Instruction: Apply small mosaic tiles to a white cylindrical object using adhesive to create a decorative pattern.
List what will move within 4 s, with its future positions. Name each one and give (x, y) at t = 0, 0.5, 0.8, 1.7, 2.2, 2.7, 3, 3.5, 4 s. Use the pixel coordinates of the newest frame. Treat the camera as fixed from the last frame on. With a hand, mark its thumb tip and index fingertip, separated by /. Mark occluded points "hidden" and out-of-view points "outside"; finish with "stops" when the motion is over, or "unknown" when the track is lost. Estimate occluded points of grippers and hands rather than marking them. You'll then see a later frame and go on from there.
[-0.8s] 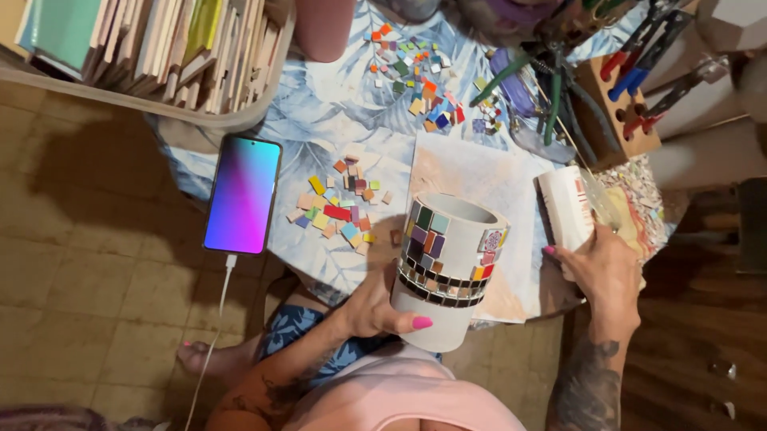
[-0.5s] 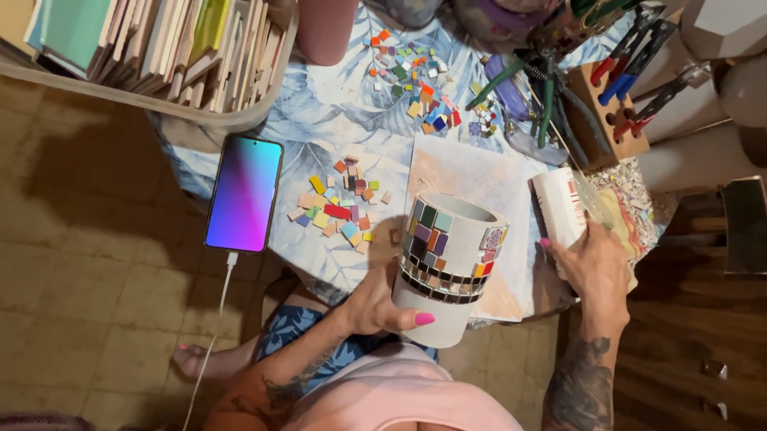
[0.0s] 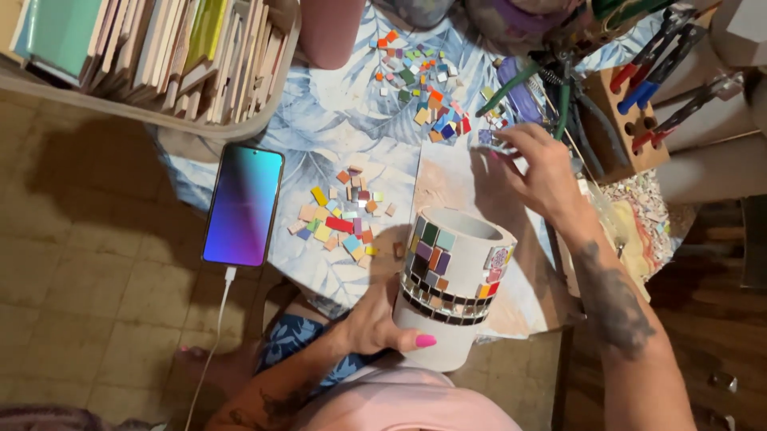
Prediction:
left hand: (430, 343)/(453, 282) (428, 328)/(451, 271) (423, 329)/(450, 276) (427, 335)/(448, 277) (435, 343)/(453, 290) (430, 336)/(448, 284) (428, 345)/(449, 291) (427, 347)/(448, 299) (444, 336)/(448, 278)
right hand: (497, 155)/(493, 135) (481, 122)/(470, 101) (442, 127)/(437, 106) (535, 193)/(556, 163) (569, 230)/(589, 211) (563, 246)/(605, 238) (560, 261)/(597, 253) (555, 254)/(601, 244) (491, 137)/(484, 128)

